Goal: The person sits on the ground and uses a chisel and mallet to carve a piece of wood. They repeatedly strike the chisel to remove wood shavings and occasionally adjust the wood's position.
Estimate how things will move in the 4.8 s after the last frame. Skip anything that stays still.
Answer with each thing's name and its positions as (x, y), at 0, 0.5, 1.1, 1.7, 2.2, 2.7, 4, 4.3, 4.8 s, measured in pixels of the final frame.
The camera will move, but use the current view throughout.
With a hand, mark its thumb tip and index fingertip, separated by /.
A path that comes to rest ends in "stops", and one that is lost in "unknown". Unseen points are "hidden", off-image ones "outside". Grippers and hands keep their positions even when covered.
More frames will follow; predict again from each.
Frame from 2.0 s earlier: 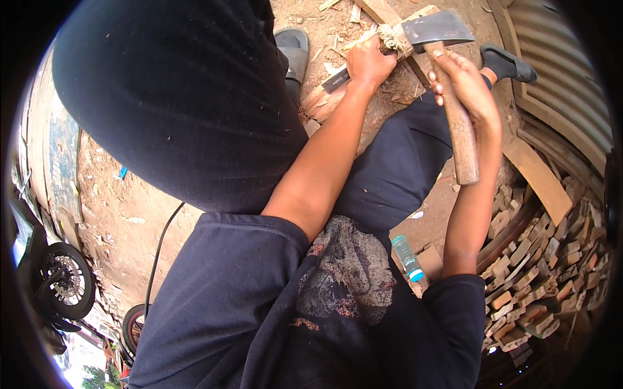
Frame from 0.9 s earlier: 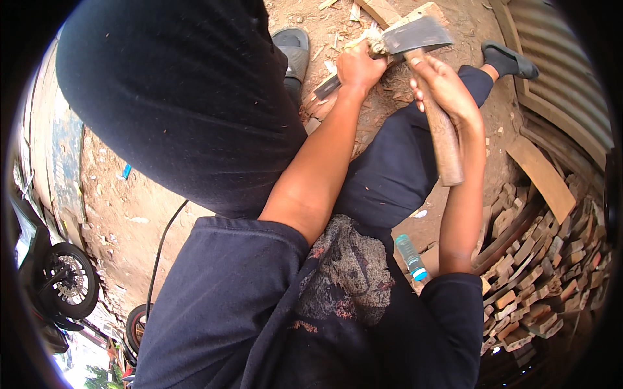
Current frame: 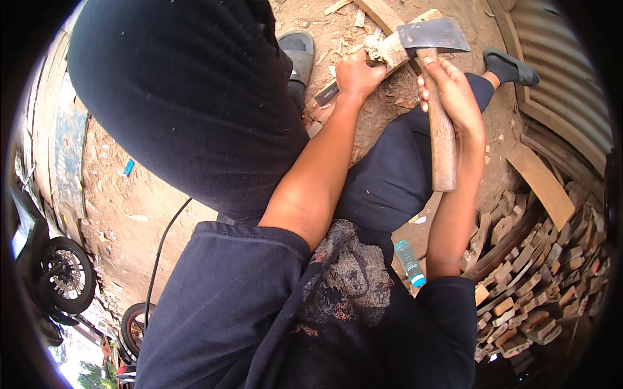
hatchet with wooden handle: (436, 89) (422, 89) (437, 88) (430, 89) (424, 91) (419, 94) (478, 143) (477, 148) (467, 139)
metal chisel with frayed handle: (350, 76) (352, 75) (352, 76) (349, 77) (350, 79) (344, 81) (387, 94) (392, 96) (381, 94)
left hand: (379, 66)/(365, 64) (380, 68)/(365, 67) (378, 68)/(364, 65) (377, 70)/(364, 66) (377, 71)/(362, 67) (375, 72)/(362, 68) (411, 96)/(404, 71) (418, 100)/(415, 80) (407, 98)/(402, 77)
right hand: (424, 60)/(417, 64) (412, 60)/(409, 67) (425, 56)/(418, 60) (415, 57)/(412, 62) (416, 60)/(410, 66) (403, 65)/(401, 70) (482, 120)/(472, 119) (484, 128)/(473, 128) (471, 112)/(460, 112)

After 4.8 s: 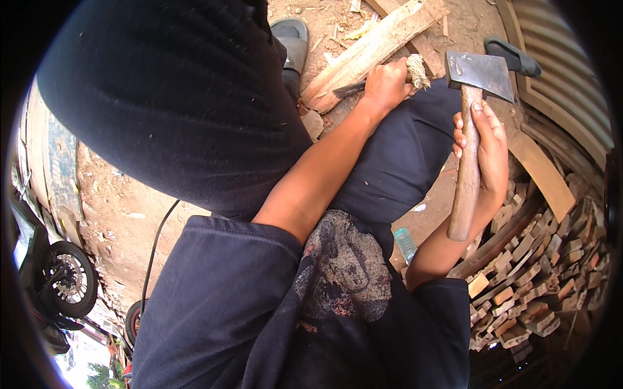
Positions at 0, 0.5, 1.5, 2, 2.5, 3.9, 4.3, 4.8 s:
hatchet with wooden handle: (471, 131) (459, 126) (452, 112) (464, 116) (466, 108) (444, 117) (435, 127) (430, 124)
metal chisel with frayed handle: (380, 82) (381, 83) (378, 81) (379, 84) (378, 82) (366, 68) (369, 63) (371, 64)
left hand: (407, 86)/(401, 65) (409, 85)/(402, 66) (407, 80)/(397, 69) (407, 81)/(397, 70) (407, 80)/(396, 68) (396, 62)/(390, 31) (390, 60)/(380, 35) (390, 61)/(385, 33)
right hand: (475, 104)/(464, 103) (456, 100)/(450, 103) (449, 84)/(445, 85) (459, 97)/(454, 94) (459, 95)/(454, 87) (442, 68)/(437, 61) (440, 73)/(431, 69) (437, 67)/(425, 74)

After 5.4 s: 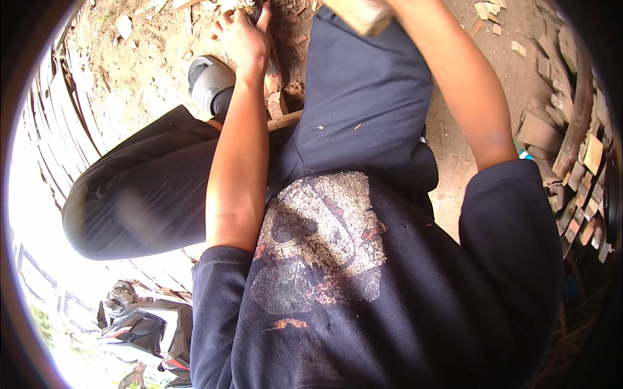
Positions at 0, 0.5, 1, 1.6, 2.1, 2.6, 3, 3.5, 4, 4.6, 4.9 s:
hatchet with wooden handle: (352, 10) (345, 6) (337, 7) (387, 21) (372, 37) (387, 19) (389, 22) (363, 28) (382, 18) (370, 18) (366, 20)
metal chisel with frayed handle: (260, 24) (258, 23) (268, 37) (274, 24) (277, 24) (277, 27) (273, 28) (276, 29) (270, 33) (270, 32) (276, 31)
left hand: (269, 8)/(243, 13) (266, 10)/(243, 18) (279, 23)/(259, 28) (284, 12)/(269, 9) (289, 8)/(273, 7) (290, 13)/(272, 14) (284, 13)/(265, 16) (285, 15)/(265, 17) (282, 20)/(262, 23) (282, 16)/(265, 21) (286, 16)/(269, 19)

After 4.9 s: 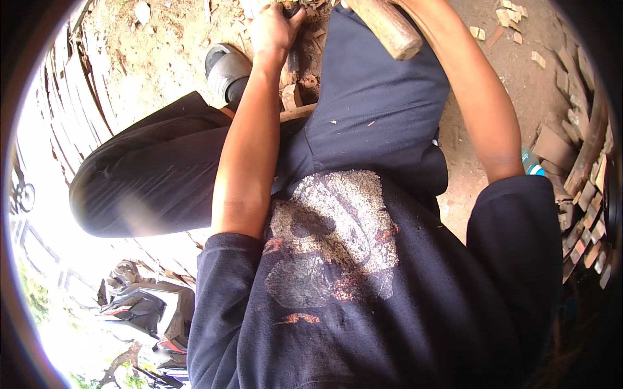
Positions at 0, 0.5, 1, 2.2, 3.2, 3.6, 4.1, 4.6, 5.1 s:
hatchet with wooden handle: (380, 17) (386, 14) (387, 24) (364, 42) (345, 31) (339, 33) outside hidden hidden
metal chisel with frayed handle: (291, 25) (288, 34) (291, 37) (281, 44) (243, 29) outside outside outside outside
left hand: (301, 11)/(285, 13) (302, 20)/(281, 24) (304, 20)/(289, 19) (286, 14)/(267, 8) (248, 10)/(230, 27) outside outside outside outside
right hand: outside outside outside/(326, 1) (301, 12)/outside (322, 23)/(322, 23) (317, 31)/(321, 31) outside unknown

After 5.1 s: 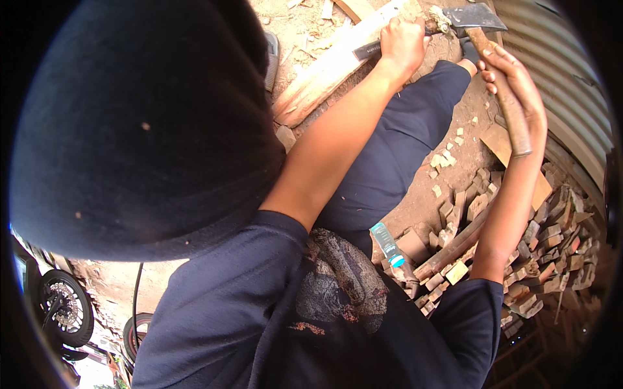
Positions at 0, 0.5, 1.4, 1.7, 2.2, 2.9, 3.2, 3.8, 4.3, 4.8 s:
hatchet with wooden handle: (494, 68) (502, 59) (479, 46) (481, 44) (489, 55) (485, 50) (476, 52) (497, 53) (473, 47) (472, 55)
metal chisel with frayed handle: (399, 37) (397, 35) (389, 32) (392, 34) (393, 36) (391, 36) (388, 36) (395, 38) (386, 38) (379, 45)
left hand: (427, 39)/(416, 28) (423, 32)/(412, 23) (413, 32)/(406, 25) (414, 33)/(408, 26) (410, 34)/(406, 27) (411, 35)/(407, 26) (409, 34)/(405, 25) (408, 34)/(406, 26) (405, 35)/(401, 27) (399, 40)/(393, 28)
right hand: (485, 50)/(480, 49) (493, 41)/(486, 41) (472, 31)/(469, 34) (472, 31)/(469, 34) (477, 35)/(474, 38) (474, 37)/(472, 39) (469, 35)/(467, 37) (483, 32)/(480, 34) (463, 31)/(458, 32) (461, 37)/(456, 38)

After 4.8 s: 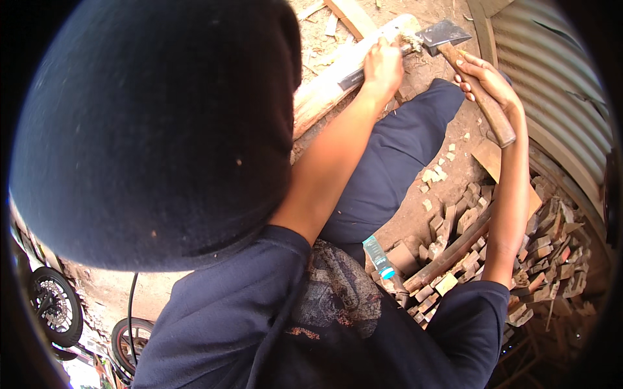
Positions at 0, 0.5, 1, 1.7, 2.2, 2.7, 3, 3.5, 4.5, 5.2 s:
hatchet with wooden handle: (468, 78) (461, 106) (371, 125) (354, 111) (353, 111) (355, 120) (366, 130) (478, 137) (500, 94) (498, 84)
metal chisel with frayed handle: (380, 64) (386, 75) (334, 30) (322, 66) (324, 48) (395, 40) (406, 50) (419, 64) (419, 60) (414, 57)
left hand: (399, 60)/(394, 48) (402, 72)/(400, 61) (350, 49)/(331, 44) (333, 78)/(319, 63) (343, 54)/(326, 57) (443, 27)/(424, 21) (445, 41)/(433, 29) (441, 66)/(435, 53) (438, 61)/(432, 51) (441, 59)/(429, 46)
right hand: (460, 61)/(454, 61) (462, 85)/(449, 81) (368, 108)/(363, 109) (359, 96)/(357, 95) (357, 96)/(355, 95) (362, 98)/(355, 95) (370, 102)/(363, 109) (481, 107)/(472, 108) (493, 63)/(484, 65) (489, 53)/(483, 58)

